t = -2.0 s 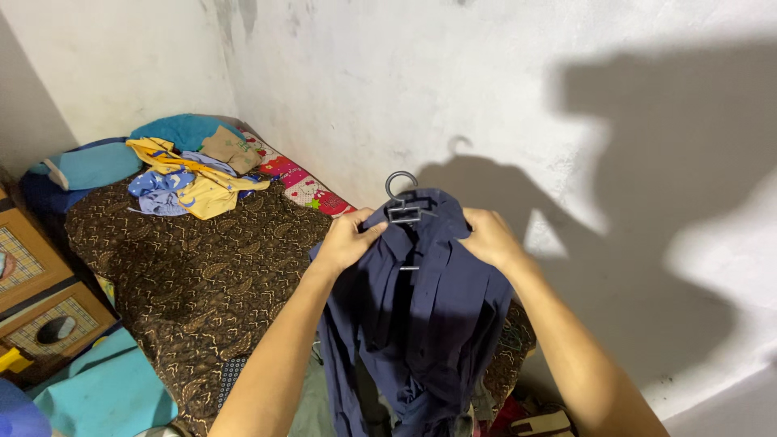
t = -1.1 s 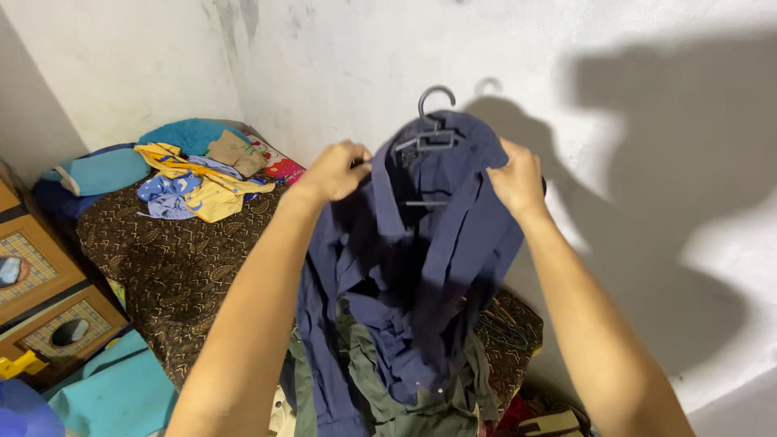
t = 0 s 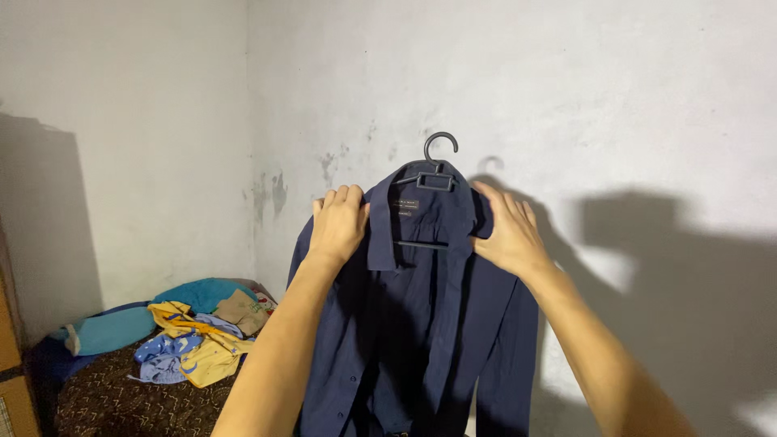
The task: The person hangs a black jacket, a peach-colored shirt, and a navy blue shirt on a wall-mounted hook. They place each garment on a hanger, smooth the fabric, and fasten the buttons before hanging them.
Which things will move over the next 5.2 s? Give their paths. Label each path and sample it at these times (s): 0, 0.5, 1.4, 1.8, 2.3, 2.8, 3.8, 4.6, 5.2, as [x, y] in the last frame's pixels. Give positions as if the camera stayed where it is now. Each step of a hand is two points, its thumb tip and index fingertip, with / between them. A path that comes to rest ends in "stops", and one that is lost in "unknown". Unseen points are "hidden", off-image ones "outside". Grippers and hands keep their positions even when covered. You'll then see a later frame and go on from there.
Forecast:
navy blue button-up shirt: [415, 316] [417, 331] [422, 346] [426, 349] [425, 349] [417, 354] [479, 336] outside outside
black plastic hanger: [435, 182] [431, 205] [427, 211] [440, 218] [423, 212] [427, 224] [515, 168] outside outside
left hand: [368, 208]/[359, 203] [368, 228]/[360, 217] [417, 225]/[397, 234] [401, 232]/[399, 222] [402, 221]/[399, 215] [403, 229]/[403, 222] [450, 181]/[452, 184] [741, 101]/[733, 83] outside
right hand: [472, 239]/[482, 188] [457, 224]/[463, 223] [453, 237]/[464, 233] [469, 230]/[474, 226] [490, 227]/[489, 225] [460, 232]/[463, 234] [586, 183]/[596, 203] outside unknown

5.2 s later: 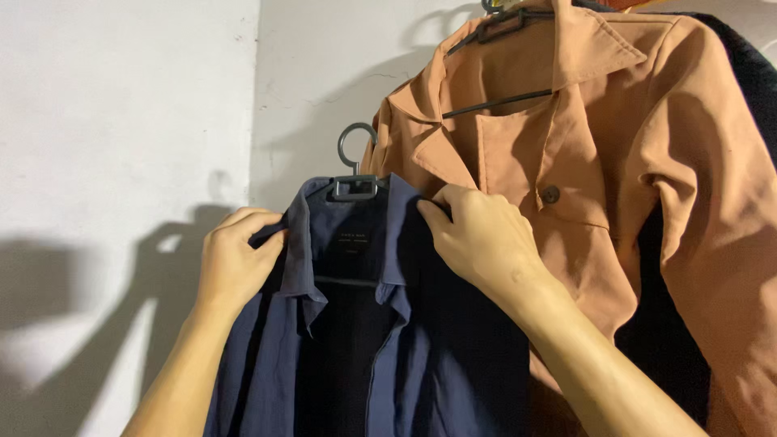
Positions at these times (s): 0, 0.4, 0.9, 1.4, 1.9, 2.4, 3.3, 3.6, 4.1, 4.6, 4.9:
navy blue button-up shirt: [370, 328] [465, 264] [507, 228] [521, 198] [515, 187] [510, 180] [486, 190] [485, 192] [483, 179] stops
black plastic hanger: [354, 188] [428, 146] [455, 96] [466, 40] [467, 28] [456, 23] [424, 23] stops
left hand: [284, 230]/[280, 214] [375, 202]/[368, 192] [427, 158]/[415, 153] [429, 98]/[426, 102] [415, 93]/[420, 98] [406, 93]/[411, 98] [441, 80]/[437, 102] [432, 74]/[437, 95] [436, 52]/[440, 59] [447, 54]/[452, 54] [450, 61]/[456, 62]
right hand: [422, 202]/[439, 208] [530, 164]/[535, 155] [574, 82]/[577, 70] [557, 36]/[561, 8] [554, 17]/outside [538, 16]/outside [497, 58]/[509, 55] [487, 75]/[504, 60] [490, 23]/[505, 13] [497, 42]/[512, 24] [483, 48]/[505, 38]

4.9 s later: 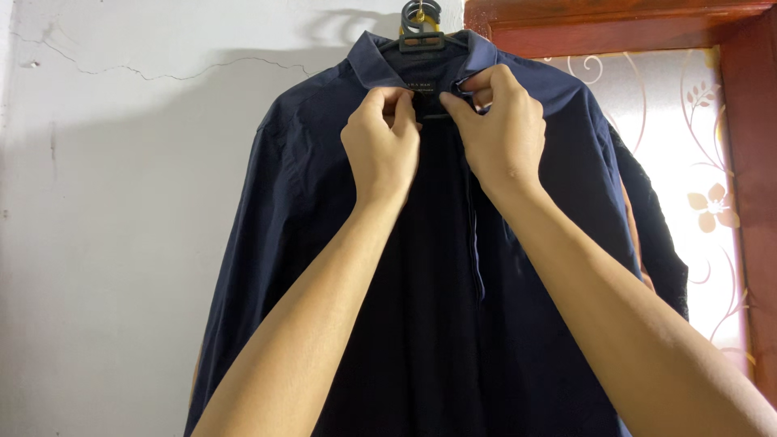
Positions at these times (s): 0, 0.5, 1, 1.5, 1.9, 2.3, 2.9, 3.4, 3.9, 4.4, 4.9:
navy blue button-up shirt: [427, 243] [431, 242] [427, 238] [424, 243] [423, 234] [419, 229] [424, 228] [422, 224] [425, 233] stops
left hand: [407, 94]/[411, 97] [414, 102]/[409, 97] [421, 69]/[416, 78] [417, 100]/[413, 107] [417, 89]/[413, 92] [410, 86]/[408, 85] [416, 93]/[409, 97] [408, 90]/[406, 88] [417, 89]/[415, 89] [417, 81]/[418, 88] [430, 99]/[421, 94]
right hand: [448, 94]/[471, 93] [466, 86]/[475, 78] [441, 86]/[455, 85] [432, 102]/[440, 99] [426, 95]/[430, 94] [429, 90]/[425, 92] [423, 92]/[429, 103] [424, 96]/[429, 96] [436, 97]/[437, 70] [437, 87]/[437, 76] [442, 89]/[445, 87]

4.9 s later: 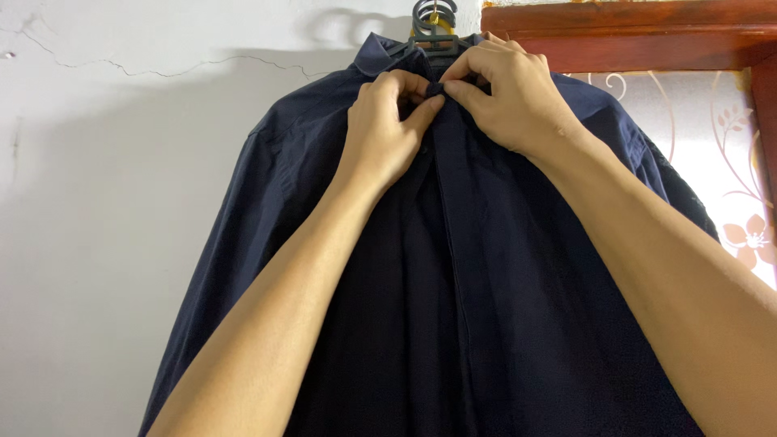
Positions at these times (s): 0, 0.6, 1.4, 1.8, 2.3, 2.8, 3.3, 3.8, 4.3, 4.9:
navy blue button-up shirt: [437, 249] [439, 253] [434, 252] [435, 256] [437, 263] [434, 277] [434, 282] [434, 277] [441, 284] [444, 286]
left hand: [437, 98]/[427, 93] [433, 99]/[425, 94] [436, 113]/[419, 105] [437, 124]/[423, 112] [422, 120]/[421, 124] [419, 171]/[416, 163] [423, 177]/[415, 178] [447, 162]/[433, 179] [434, 176]/[436, 182] [425, 186]/[423, 170]
right hand: [450, 87]/[453, 85] [451, 89]/[451, 79] [448, 90]/[451, 97] [445, 99]/[447, 102] [445, 116]/[452, 99] [450, 197]/[471, 177] [452, 191]/[471, 183] [445, 182]/[461, 179] [471, 176]/[485, 171] [448, 192]/[466, 180]

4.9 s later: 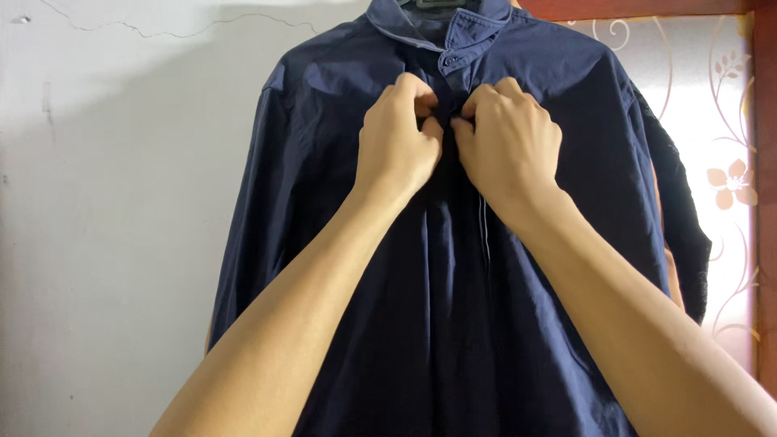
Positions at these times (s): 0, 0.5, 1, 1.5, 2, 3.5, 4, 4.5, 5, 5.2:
navy blue button-up shirt: [447, 225] [451, 232] [452, 229] [448, 228] [449, 228] [450, 255] [468, 252] [477, 257] [469, 256] [471, 255]
left hand: [431, 122]/[430, 103] [427, 129]/[419, 124] [454, 122]/[448, 120] [454, 123]/[448, 127] [452, 110]/[450, 114] [423, 181]/[414, 186] [506, 204]/[481, 209] [488, 218]/[481, 215] [487, 214]/[482, 212] [485, 210]/[479, 210]
right hand: [455, 128]/[474, 115] [470, 140]/[481, 130] [470, 119]/[478, 117] [469, 128]/[475, 123] [464, 125]/[471, 129] [488, 202]/[493, 205] [544, 155]/[546, 173] [504, 222]/[516, 220] [502, 214]/[504, 210] [499, 216]/[499, 212]

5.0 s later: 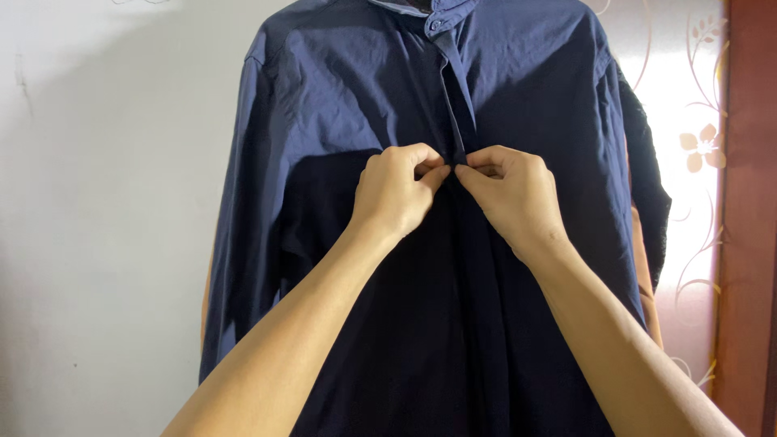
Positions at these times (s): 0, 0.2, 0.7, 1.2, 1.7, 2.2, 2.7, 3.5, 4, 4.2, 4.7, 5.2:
navy blue button-up shirt: [431, 212] [432, 212] [437, 211] [428, 213] [424, 217] [415, 221] [418, 236] [411, 236] [408, 235] [400, 233] [402, 237] [404, 242]
left hand: [447, 169]/[443, 168] [444, 166]/[440, 167] [441, 169]/[448, 170] [436, 156]/[436, 171] [438, 160]/[431, 173] [423, 223]/[431, 208] [442, 226]/[421, 218] [424, 241]/[415, 241] [425, 235]/[422, 236] [421, 234]/[420, 238] stops
right hand: [461, 169]/[465, 166] [458, 171]/[460, 168] [455, 166]/[459, 171] [444, 174]/[454, 168] [449, 174]/[449, 181] [443, 235]/[471, 217] [448, 251]/[468, 234] [442, 245]/[454, 242] [438, 235]/[446, 232] [436, 238]/[446, 230] [437, 241]/[434, 240] [441, 241]/[434, 245]

